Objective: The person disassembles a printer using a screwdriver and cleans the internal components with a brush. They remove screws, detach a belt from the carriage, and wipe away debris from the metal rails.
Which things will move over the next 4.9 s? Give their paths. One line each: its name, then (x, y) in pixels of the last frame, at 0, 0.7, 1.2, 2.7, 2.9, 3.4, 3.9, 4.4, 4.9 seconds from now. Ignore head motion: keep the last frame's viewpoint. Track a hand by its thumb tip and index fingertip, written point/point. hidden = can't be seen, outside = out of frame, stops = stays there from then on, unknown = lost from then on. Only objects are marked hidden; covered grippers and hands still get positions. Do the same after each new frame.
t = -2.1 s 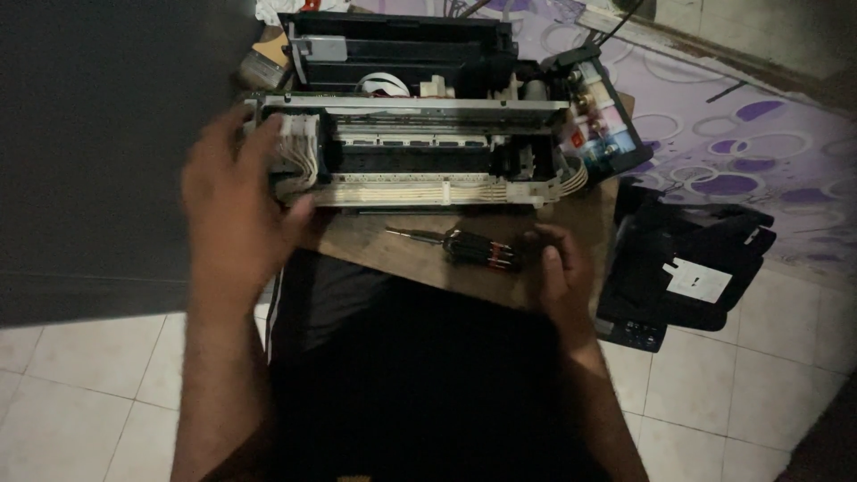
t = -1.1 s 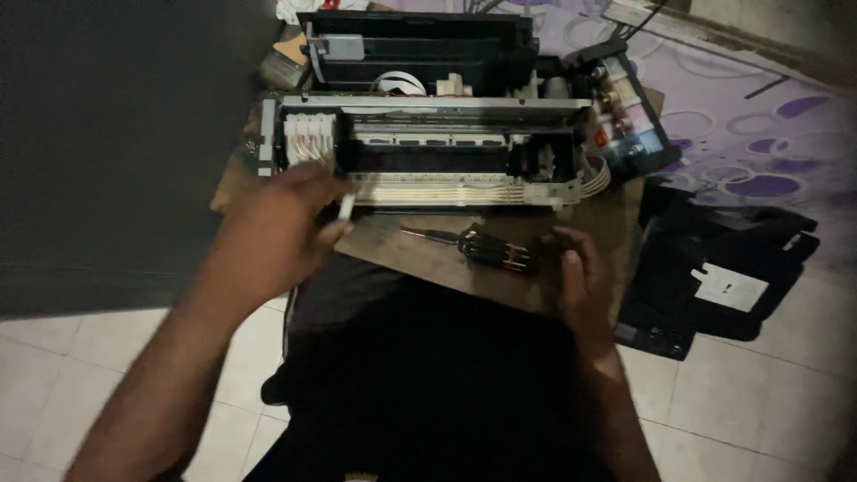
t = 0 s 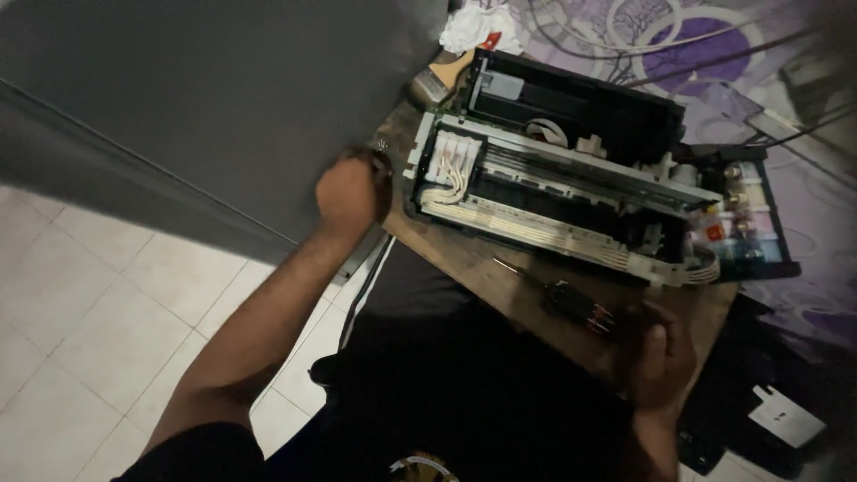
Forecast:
wooden paintbrush with red tip: (449, 71) (469, 56) hidden (611, 245) (601, 236) (737, 289) (588, 289) (672, 292) (688, 286)
left hand: (385, 168)/(371, 173) (459, 62)/(449, 54) (477, 65)/(472, 56) (422, 168)/(427, 143) (426, 175)/(425, 145) (450, 224)/(402, 110) (424, 219)/(383, 114) (418, 210)/(384, 117) (416, 205)/(401, 137)
right hand: (660, 326)/(649, 306) (664, 326)/(653, 306) (656, 333)/(649, 312) (639, 242)/(676, 255) (634, 236)/(617, 244) (813, 295)/(778, 283) (582, 293)/(572, 263) (655, 289)/(646, 284) (663, 271)/(662, 261)

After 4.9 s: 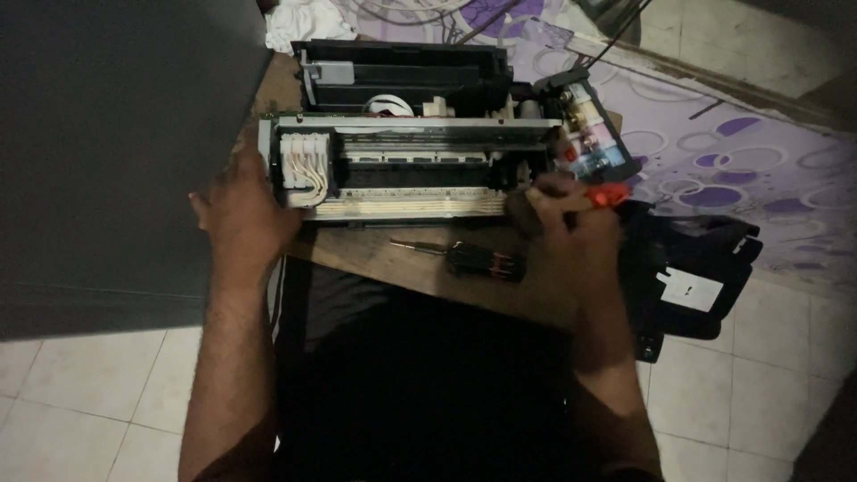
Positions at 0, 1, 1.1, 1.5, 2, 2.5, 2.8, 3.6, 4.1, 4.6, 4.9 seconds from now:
wooden paintbrush with red tip: (565, 205) (552, 236) (563, 232) (591, 254) (565, 284) (550, 286) stops
left hand: (298, 210)/(257, 147) (300, 203)/(253, 140) (303, 205)/(245, 135) (202, 229)/(152, 160) (205, 269)/(217, 249) (253, 226)/(239, 210) (251, 227)/(242, 205) (261, 223)/(256, 210) (262, 220)/(264, 216) (268, 239)/(248, 228) (272, 228)/(257, 217)
right hand: (536, 199)/(535, 190) (544, 257)/(540, 236) (551, 257)/(551, 230) (586, 269)/(595, 244) (560, 295)/(567, 265) (564, 291)/(577, 268) (571, 293)/(578, 274) (561, 287)/(564, 269) (559, 286)/(560, 271) (561, 284)/(564, 271) (560, 294)/(560, 269)

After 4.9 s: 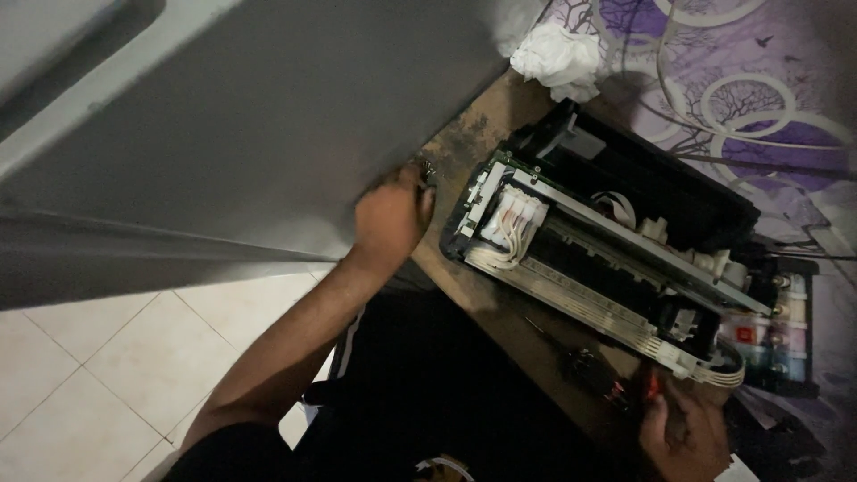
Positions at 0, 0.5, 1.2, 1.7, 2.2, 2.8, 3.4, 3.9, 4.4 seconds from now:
black and red multi-bit screwdriver: (589, 371) (589, 371) (589, 371) (589, 371) (589, 371) (589, 371) (618, 392) (685, 446) (741, 452)
wooden paintbrush with red tip: (655, 392) (654, 392) (652, 392) (652, 393) (653, 390) (695, 407) (741, 426) stops
small metal screw: hidden hidden hidden hidden hidden (411, 162) (486, 214) (601, 379) (649, 377)
left hand: (428, 195)/(420, 176) (434, 187)/(429, 167) (428, 184)/(428, 174) (430, 186)/(428, 181) (431, 188)/(431, 174) (414, 174)/(420, 190) (486, 216)/(491, 212) (616, 357)/(619, 361) (659, 379)/(668, 382)
right hand: (658, 406)/(674, 385) (657, 402)/(669, 385) (658, 394)/(666, 384) (657, 395)/(666, 383) (658, 396)/(668, 387) (613, 412)/(641, 377) (597, 407)/(613, 382) (633, 462)/(660, 428) (633, 426)/(663, 398)

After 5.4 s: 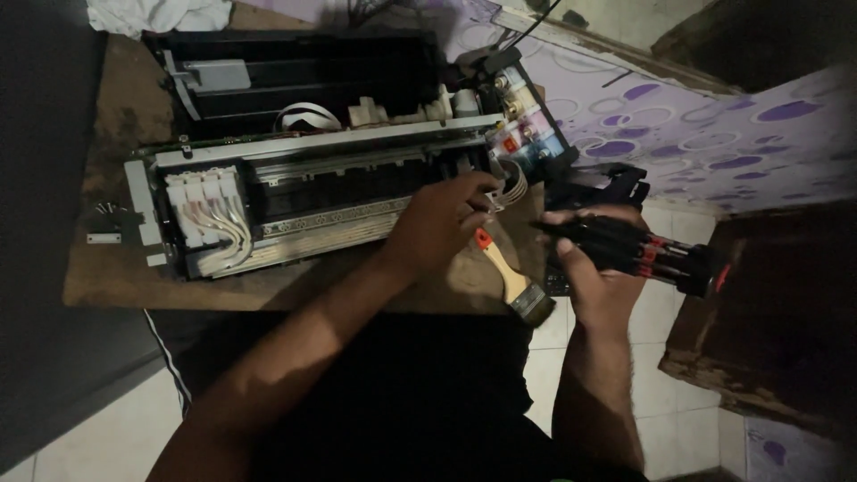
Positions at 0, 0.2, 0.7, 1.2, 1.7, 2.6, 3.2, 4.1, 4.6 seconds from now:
black and red multi-bit screwdriver: (624, 249) (615, 239) (609, 230) (598, 230) (586, 212) (574, 187) (585, 165) (580, 169) (578, 160)
left hand: (489, 218)/(500, 182) (489, 218)/(499, 182) (487, 216)/(500, 182) (488, 224)/(499, 192) (477, 225)/(476, 209) (479, 221)/(473, 211) (475, 216)/(473, 209) (469, 210)/(469, 212) (473, 211)/(477, 204)
right hand: (549, 236)/(576, 217) (543, 230)/(567, 211) (540, 224)/(559, 204) (521, 223)/(535, 206) (511, 216)/(528, 197) (519, 200)/(531, 178) (537, 171)/(655, 119) (551, 174)/(586, 132) (559, 178)/(586, 116)

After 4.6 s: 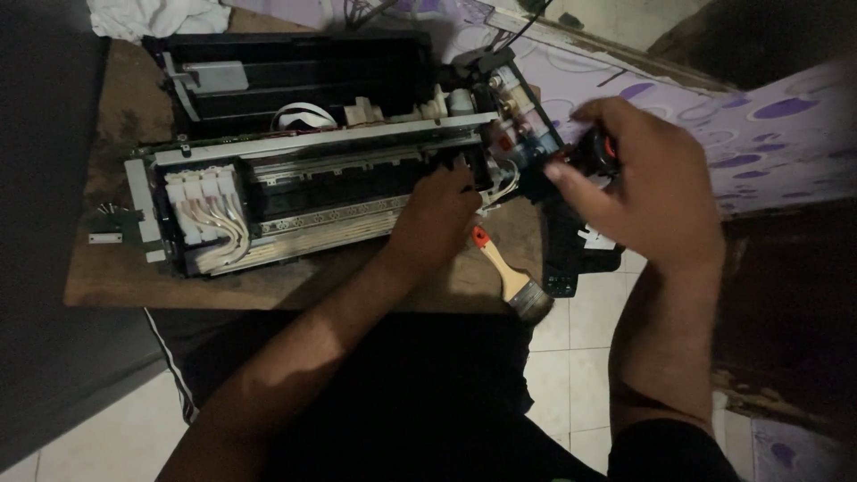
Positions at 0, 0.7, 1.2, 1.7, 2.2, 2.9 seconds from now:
black and red multi-bit screwdriver: (573, 161) (570, 161) (573, 160) (575, 167) (576, 179) (487, 290)
left hand: (473, 214)/(477, 206) (470, 216)/(474, 210) (466, 214)/(468, 211) (471, 216)/(475, 203) (475, 221)/(471, 208) (420, 281)/(431, 271)
right hand: (555, 178)/(580, 118) (538, 176)/(574, 120) (544, 170)/(582, 126) (543, 200)/(582, 142) (545, 206)/(584, 165) (489, 307)/(510, 269)

